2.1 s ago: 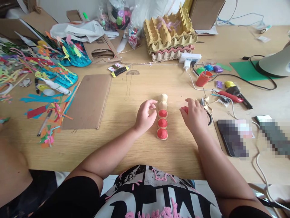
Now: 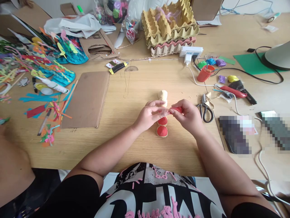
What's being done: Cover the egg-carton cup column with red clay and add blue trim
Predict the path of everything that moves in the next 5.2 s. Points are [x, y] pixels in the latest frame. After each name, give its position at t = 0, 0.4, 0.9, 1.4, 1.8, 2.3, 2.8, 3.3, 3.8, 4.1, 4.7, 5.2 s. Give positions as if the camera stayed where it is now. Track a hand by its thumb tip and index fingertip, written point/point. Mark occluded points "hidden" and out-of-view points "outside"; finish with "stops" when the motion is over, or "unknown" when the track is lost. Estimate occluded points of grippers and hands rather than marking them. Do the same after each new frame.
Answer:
right hand: [167, 109]/[173, 110] [169, 107]/[172, 113] [170, 108]/[174, 117] [169, 113]/[170, 108] [170, 109]/[170, 99] [172, 106]/[173, 108] [169, 104]/[173, 109] [170, 107]/[173, 112] [172, 106]/[176, 110] [171, 104]/[176, 110] [171, 107]/[173, 109] [168, 108]/[171, 115]

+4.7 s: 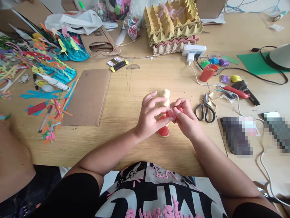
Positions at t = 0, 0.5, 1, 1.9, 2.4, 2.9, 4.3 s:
plastic packet of red clay: [175, 111] [175, 111] [175, 113] [185, 102] [172, 107] [170, 108] [172, 108]
small piece of red clay: hidden hidden [165, 116] [156, 100] [159, 99] [155, 99] [156, 97]
left hand: [171, 117]/[168, 112] [169, 115]/[167, 111] [170, 116]/[167, 114] [158, 107]/[157, 99] [165, 112]/[158, 96] [163, 109]/[155, 97] [164, 109]/[157, 93]
right hand: [173, 107]/[175, 108] [170, 108]/[173, 115] [167, 111]/[172, 111] [191, 91]/[188, 104] [170, 106]/[170, 103] [165, 111]/[164, 101] [171, 109]/[168, 106]

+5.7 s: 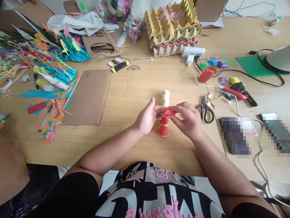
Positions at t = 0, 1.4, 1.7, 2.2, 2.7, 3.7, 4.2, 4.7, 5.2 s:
plastic packet of red clay: [169, 112] hidden hidden [191, 113] stops
small piece of red clay: hidden [177, 106] [177, 105] [168, 111] [167, 111] stops
left hand: [148, 93]/[172, 112] [153, 95]/[168, 103] [171, 110]/[169, 101] [170, 112]/[168, 112] [172, 116]/[170, 104] [149, 97]/[166, 111] [170, 109]/[164, 113] [169, 106]/[161, 119] [168, 107]/[169, 106]
right hand: [167, 114]/[165, 108] [176, 100]/[173, 99] [178, 100]/[174, 105] [176, 102]/[170, 118] [170, 107]/[171, 115] [171, 108]/[169, 117] [168, 111]/[168, 118] [167, 111]/[168, 119] [170, 107]/[171, 119]

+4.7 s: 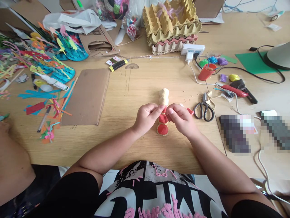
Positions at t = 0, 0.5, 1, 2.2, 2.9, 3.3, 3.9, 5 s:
small piece of red clay: [166, 109] [167, 107] [168, 108] [168, 110] [173, 109] [168, 108] [168, 107] [168, 111]
left hand: [167, 105]/[160, 118] [167, 105]/[168, 105] [168, 109]/[166, 106] [168, 112]/[168, 112] [167, 110]/[172, 106] [167, 110]/[169, 107] [167, 109]/[170, 106] [167, 111]/[163, 117]
right hand: [165, 109]/[167, 117] [169, 106]/[170, 118] [171, 104]/[171, 114] [162, 113]/[169, 119] [173, 103]/[170, 109] [173, 101]/[173, 110] [171, 102]/[172, 112] [170, 106]/[169, 122]

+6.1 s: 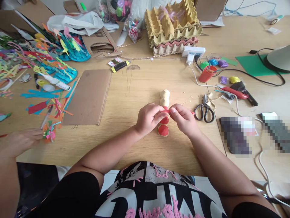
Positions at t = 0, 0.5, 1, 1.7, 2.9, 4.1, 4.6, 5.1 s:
small piece of red clay: [167, 111] [167, 109] [168, 108] [168, 99] stops
left hand: [169, 114]/[166, 113] [168, 110]/[166, 111] [165, 108]/[166, 108] [165, 99]/[166, 99] [162, 101]/[164, 99] [166, 96]/[160, 92] [162, 94]/[165, 93] [163, 96]/[164, 92]
right hand: [170, 107]/[171, 116] [172, 107]/[170, 114] [172, 105]/[169, 114] [169, 92]/[170, 104] [166, 98]/[171, 101] [170, 96]/[174, 99] [172, 95]/[174, 99] [169, 96]/[173, 100]

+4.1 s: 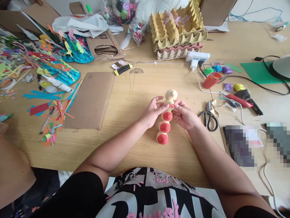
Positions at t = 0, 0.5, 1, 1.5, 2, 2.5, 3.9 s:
left hand: [169, 103]/[162, 98] [165, 101]/[168, 99] [167, 103]/[167, 98] [167, 103]/[167, 98] [167, 103]/[166, 98] [165, 100]/[169, 99] [166, 102]/[169, 106]
right hand: [174, 104]/[177, 106] [175, 104]/[177, 106] [173, 104]/[176, 107] [172, 104]/[175, 107] [170, 105]/[175, 107] [174, 102]/[176, 106] [172, 103]/[176, 113]

